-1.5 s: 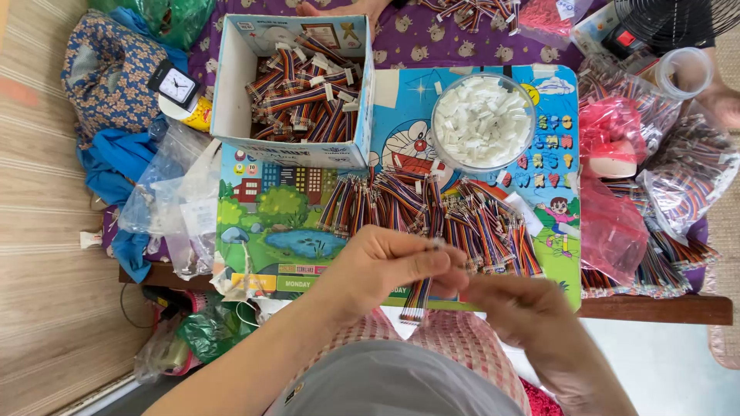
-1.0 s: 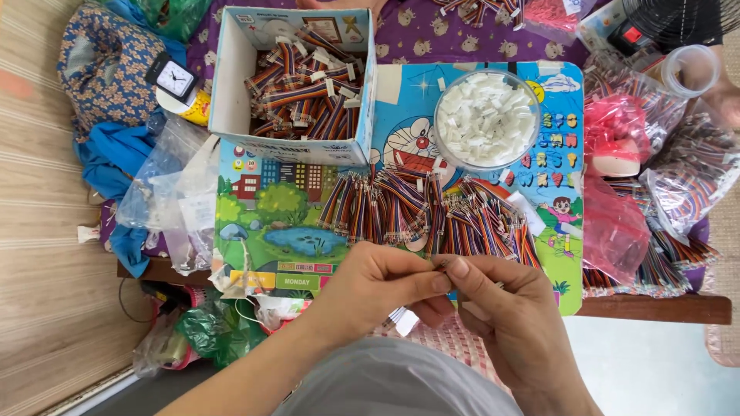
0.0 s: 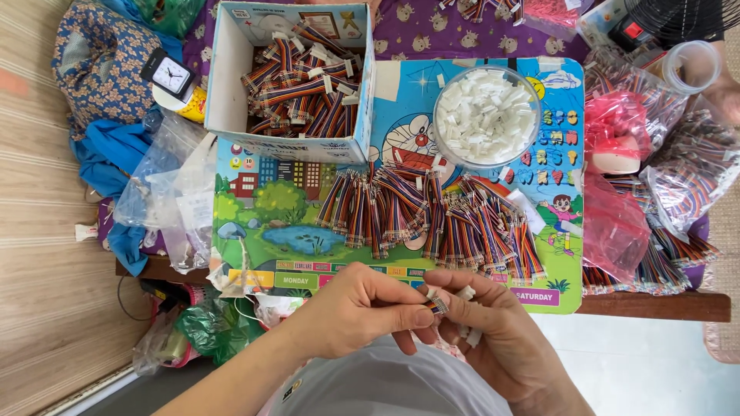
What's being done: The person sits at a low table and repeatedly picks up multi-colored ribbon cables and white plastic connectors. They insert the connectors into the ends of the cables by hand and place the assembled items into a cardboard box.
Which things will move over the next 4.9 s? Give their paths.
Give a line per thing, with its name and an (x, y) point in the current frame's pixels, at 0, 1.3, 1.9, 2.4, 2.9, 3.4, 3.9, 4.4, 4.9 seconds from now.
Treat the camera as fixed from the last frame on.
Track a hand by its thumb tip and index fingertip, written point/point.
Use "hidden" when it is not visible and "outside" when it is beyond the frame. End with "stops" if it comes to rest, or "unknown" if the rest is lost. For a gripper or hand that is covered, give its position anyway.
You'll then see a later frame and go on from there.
multi-colored ribbon cable: (425, 307) (417, 315) (417, 303) (422, 301) (415, 301) (410, 284) (404, 299) (414, 296) hidden
white plastic connector: (465, 295) (434, 314) (433, 302) (435, 299) (429, 304) (426, 286) (428, 295) (431, 294) hidden
handful of white plastic connectors: (472, 332) (480, 313) (482, 316) (482, 315) (474, 320) (469, 305) (471, 304) (474, 305) hidden
left hand: (431, 317)/(433, 334) (421, 328)/(407, 342) (422, 311)/(407, 329) (423, 308)/(399, 336) (414, 307)/(398, 334) (416, 288)/(391, 304) (423, 289)/(402, 301) (425, 280)/(409, 296) (386, 100)/(383, 63)
right hand: (441, 300)/(429, 278) (442, 322)/(431, 303) (431, 312)/(431, 294) (434, 309)/(432, 295) (423, 313)/(425, 301) (427, 297)/(429, 281) (431, 304)/(424, 286) (432, 302)/(425, 288) (521, 274)/(529, 277)

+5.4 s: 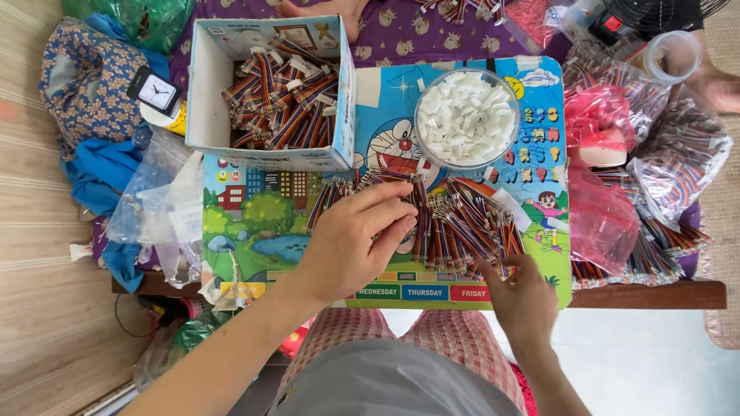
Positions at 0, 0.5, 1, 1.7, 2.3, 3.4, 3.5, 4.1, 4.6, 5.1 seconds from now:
multi-colored ribbon cable: hidden (432, 249) (401, 256) (401, 319) (393, 329) (385, 340) (385, 342) (379, 311) (375, 319) (377, 323)
white plastic connector: hidden hidden hidden hidden hidden hidden hidden (441, 285) (424, 302) (423, 305)
handful of white plastic connectors: hidden hidden hidden hidden hidden hidden hidden (467, 320) (461, 338) (463, 332)
left hand: (410, 220)/(414, 214) (455, 283)/(421, 302) (412, 237)/(432, 241) (438, 292)/(445, 306) (430, 302)/(435, 319) (421, 307)/(429, 326) (423, 310)/(429, 334) (408, 287)/(416, 300) (407, 299)/(413, 317) (409, 304)/(422, 311)
right hand: (477, 260)/(503, 268) (460, 290)/(454, 294) (427, 304)/(412, 301) (441, 267)/(425, 268) (434, 270)/(415, 272) (429, 285)/(405, 281) (431, 285)/(404, 283) (443, 284)/(432, 277) (432, 293)/(412, 289) (427, 303)/(411, 292)

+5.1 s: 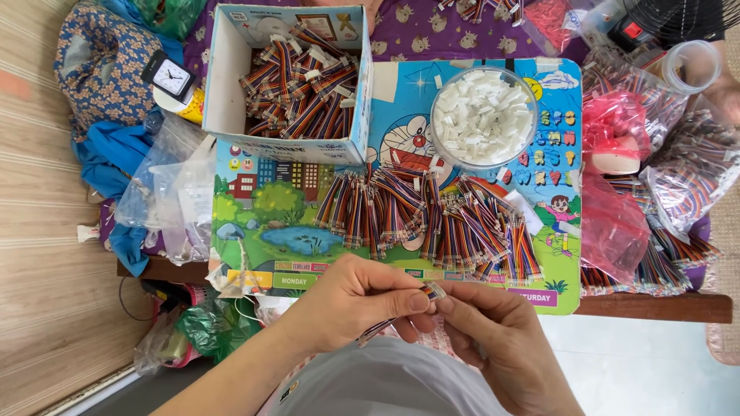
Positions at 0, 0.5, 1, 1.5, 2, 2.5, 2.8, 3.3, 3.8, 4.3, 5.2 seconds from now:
multi-colored ribbon cable: (391, 318) (376, 321) (380, 326) (409, 322) (414, 323) (417, 314) (420, 310) (410, 315) (403, 291) hidden hidden
white plastic connector: (435, 303) (437, 316) (437, 322) (433, 321) (434, 325) (432, 310) (430, 309) (424, 313) (424, 295) hidden hidden
handful of white plastic connectors: (475, 332) (477, 325) (480, 319) (479, 323) (478, 326) (479, 321) (474, 323) (471, 326) (465, 312) hidden hidden
left hand: (425, 301)/(436, 309) (419, 325)/(408, 340) (422, 333)/(407, 347) (417, 337)/(406, 346) (420, 341)/(404, 348) (420, 321)/(398, 336) (422, 323)/(404, 339) (413, 318)/(389, 341) (412, 302)/(390, 316) (350, 83)/(347, 52) (433, 271)/(439, 268)
right hand: (439, 302)/(423, 289) (445, 323)/(432, 308) (446, 327)/(434, 312) (442, 326)/(433, 310) (442, 332)/(435, 316) (432, 319)/(432, 302) (430, 320)/(430, 308) (425, 321)/(428, 310) (428, 303)/(428, 292) (475, 274)/(464, 273) (419, 277)/(421, 297)

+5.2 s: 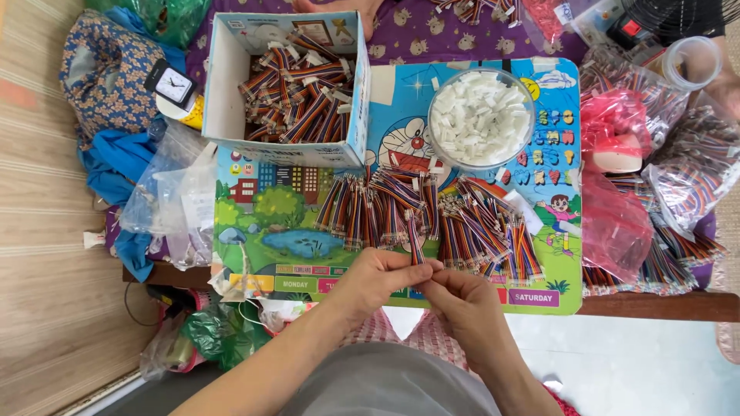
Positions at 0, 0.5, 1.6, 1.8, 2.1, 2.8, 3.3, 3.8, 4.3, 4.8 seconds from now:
multi-colored ribbon cable: (415, 245) (420, 325) (417, 312) (412, 308) (416, 318) (371, 315) (387, 321) (410, 309) (409, 297) (402, 296)
left hand: (432, 271)/(439, 269) (453, 301)/(424, 318) (424, 321)/(425, 335) (420, 319)/(418, 333) (422, 333)/(425, 344) (412, 320)/(404, 336) (414, 323)/(399, 338) (414, 318)/(399, 334) (411, 307)/(400, 335) (406, 302)/(386, 326)
right hand: (419, 278)/(421, 298) (452, 275)/(435, 267) (435, 316)/(425, 299) (430, 328)/(414, 308) (435, 314)/(422, 304) (438, 322)/(422, 302) (438, 322)/(424, 301) (426, 312)/(423, 301) (428, 308)/(425, 293) (419, 308)/(416, 293)

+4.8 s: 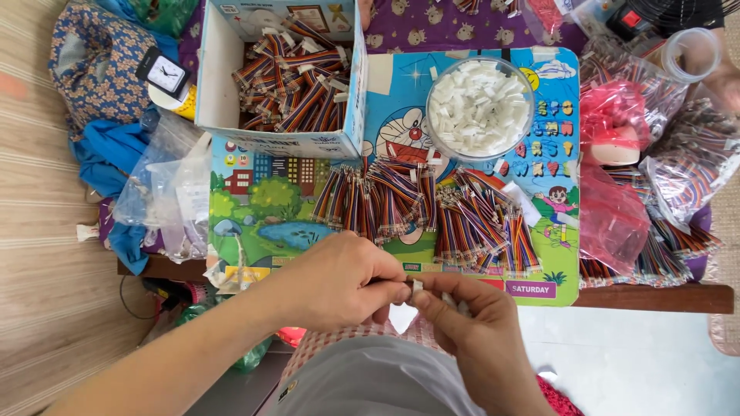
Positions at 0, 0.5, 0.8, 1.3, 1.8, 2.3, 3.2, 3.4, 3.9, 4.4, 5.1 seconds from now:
multi-colored ribbon cable: (400, 285) (318, 99) stops
multi-colored ribbon cable: hidden hidden hidden (410, 228) (407, 262) (406, 320) (411, 283) (417, 286) (425, 323) (415, 321) (415, 320)
white plastic connector: (417, 287) (315, 68) stops
white plastic connector: hidden hidden hidden hidden hidden hidden (463, 274) (447, 277) (428, 306) (436, 316) (437, 320)
handful of white plastic connectors: (457, 304) hidden hidden hidden hidden hidden (480, 309) (479, 321) hidden hidden hidden
left hand: (403, 292)/(383, 317) (389, 185)/(392, 203) (404, 201)/(419, 199) (422, 264)/(438, 250) (426, 242)/(445, 243) (439, 301)/(454, 312) (429, 280)/(432, 297) (424, 288)/(426, 310) (427, 332)/(442, 344) (422, 327)/(412, 343) (422, 328)/(408, 341)
right hand: (417, 299)/(413, 284) (472, 257)/(452, 255) (462, 251)/(444, 246) (421, 264)/(417, 271) (452, 280)/(438, 284) (446, 266)/(421, 298) (462, 282)/(448, 260) (449, 286)/(429, 253) (438, 316)/(423, 311) (442, 324)/(425, 308) (446, 327)/(437, 313)

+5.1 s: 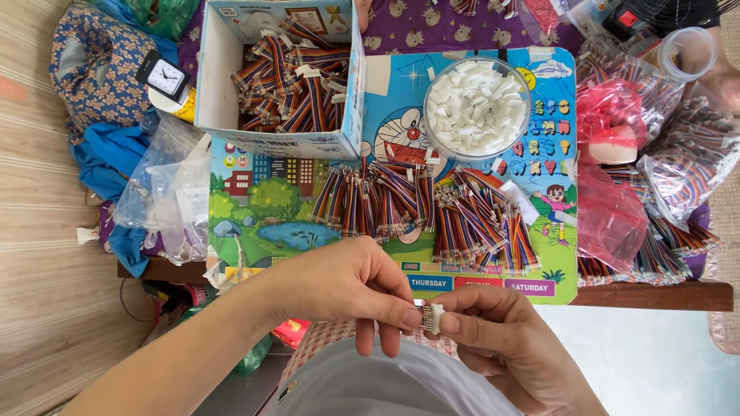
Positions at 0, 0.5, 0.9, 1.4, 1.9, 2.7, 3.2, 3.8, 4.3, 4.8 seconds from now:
multi-colored ribbon cable: (414, 317) (411, 312) (414, 303) (411, 287) (403, 282) (318, 94) stops
multi-colored ribbon cable: hidden hidden hidden hidden hidden (386, 206) (389, 226) (388, 250) (376, 237) (405, 307)
white plastic connector: (436, 318) (433, 311) (432, 302) (430, 287) (417, 286) (319, 62) stops
handful of white plastic connectors: hidden (489, 327) (485, 327) (478, 310) (463, 304) hidden hidden hidden hidden hidden
left hand: (421, 324)/(407, 338) (414, 317)/(398, 334) (419, 309)/(398, 335) (418, 295)/(397, 320) (402, 286)/(382, 314) (388, 219)/(380, 234) (396, 247)/(408, 244) (358, 220)/(372, 231) (401, 260)/(412, 253) (428, 296)/(440, 296)
right hand: (445, 324)/(436, 311) (432, 320)/(434, 313) (432, 313)/(439, 305) (431, 297)/(429, 286) (416, 293)/(414, 288) (449, 248)/(432, 247) (395, 262)/(404, 274) (390, 275)/(402, 285) (393, 269)/(397, 288) (431, 253)/(407, 254)

